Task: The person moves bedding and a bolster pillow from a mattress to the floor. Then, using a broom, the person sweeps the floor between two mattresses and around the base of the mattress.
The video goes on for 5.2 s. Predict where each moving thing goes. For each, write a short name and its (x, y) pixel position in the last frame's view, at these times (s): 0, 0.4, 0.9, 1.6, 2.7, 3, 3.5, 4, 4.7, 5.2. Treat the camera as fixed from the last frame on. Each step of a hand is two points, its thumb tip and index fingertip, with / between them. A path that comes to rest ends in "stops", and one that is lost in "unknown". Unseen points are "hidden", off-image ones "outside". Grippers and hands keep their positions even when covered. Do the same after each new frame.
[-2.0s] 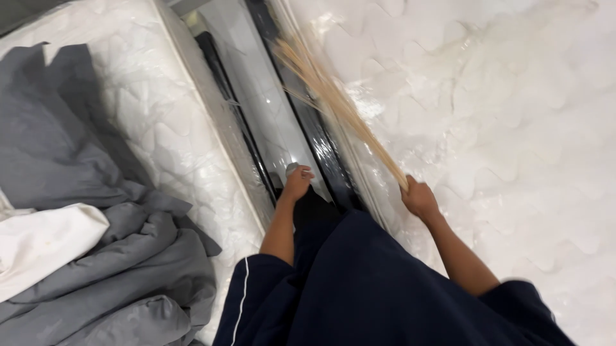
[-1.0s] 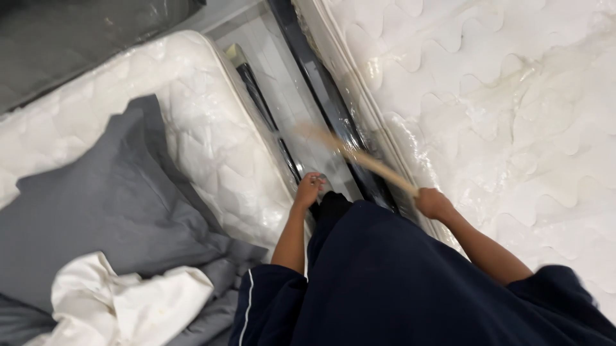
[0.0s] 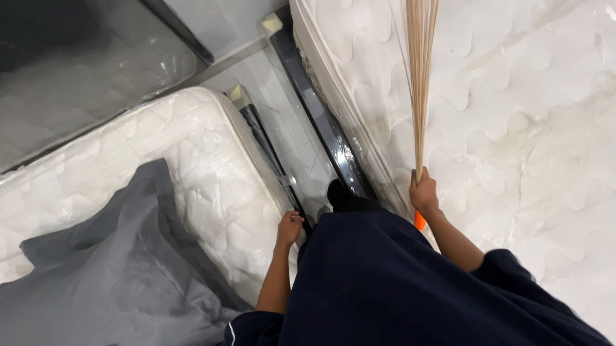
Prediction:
stick broom with orange handle: (420, 111) (349, 120) (407, 85) (398, 73) (411, 67) (402, 67) (375, 92) (368, 148) (340, 124) (491, 125)
left hand: (296, 216)/(297, 212) (296, 185)/(298, 179) (309, 160)/(311, 152) (286, 136)/(290, 131) (282, 128)/(289, 123) (274, 134)/(277, 132) (291, 141)/(292, 139) (292, 200)/(291, 196) (300, 170)/(303, 167) (290, 142)/(295, 141)
right hand: (410, 170)/(413, 175) (393, 163)/(397, 161) (419, 139)/(422, 143) (395, 122)/(400, 131) (394, 104)/(395, 114) (389, 122)/(392, 127) (385, 154)/(390, 155) (390, 188)/(396, 188) (393, 185)/(392, 183) (436, 160)/(434, 165)

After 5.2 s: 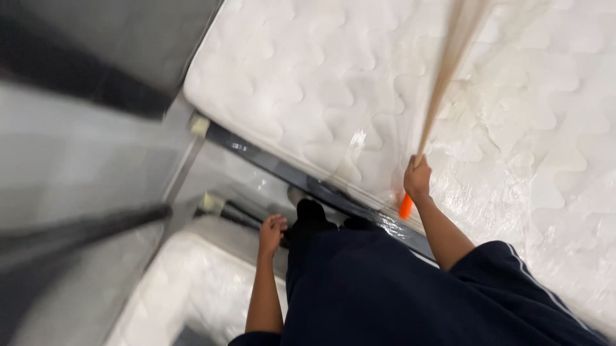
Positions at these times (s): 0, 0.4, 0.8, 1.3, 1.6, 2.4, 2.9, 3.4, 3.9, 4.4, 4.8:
stick broom with orange handle: (435, 101) (408, 114) (432, 110) (416, 90) (435, 61) (422, 49) (430, 88) (311, 123) (413, 136) (441, 147) (406, 157)
left hand: (278, 216)/(282, 211) (290, 168)/(282, 145) (314, 134)/(282, 99) (318, 143)/(286, 103) (315, 143)/(284, 104) (316, 147)/(282, 112) (315, 145)/(280, 107) (271, 187)/(267, 171) (267, 229)/(266, 230) (313, 222)/(308, 219) (279, 277)/(277, 276)
right hand: (410, 157)/(411, 161) (396, 157)/(398, 165) (399, 156)/(397, 165) (403, 135)/(402, 146) (410, 102)/(407, 113) (407, 73)/(408, 84) (405, 122)/(403, 132) (334, 174)/(338, 171) (399, 173)/(400, 178) (424, 179)/(421, 187) (406, 205)/(406, 210)

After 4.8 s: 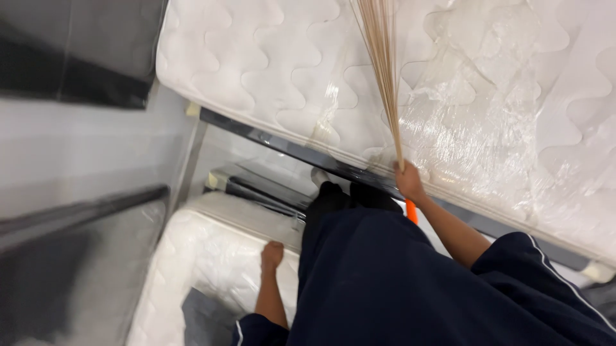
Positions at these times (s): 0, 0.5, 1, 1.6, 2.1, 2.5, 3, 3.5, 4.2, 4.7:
stick broom with orange handle: (391, 111) (325, 153) (294, 171) (335, 150) (378, 103) (449, 123) (428, 90) outside outside outside
left hand: (281, 243)/(280, 243) (275, 211)/(273, 206) (258, 203)/(259, 200) (269, 205)/(271, 201) (305, 201)/(303, 195) (333, 173)/(329, 154) (279, 109)/(252, 88) (258, 70)/(203, 67) (268, 80)/(217, 82) (268, 79)/(217, 81)
right hand: (395, 162)/(397, 167) (363, 167)/(366, 163) (326, 173)/(335, 169) (369, 176)/(381, 177) (391, 158)/(397, 161) (441, 166)/(443, 171) (407, 140)/(409, 145) (331, 53)/(328, 67) outside outside

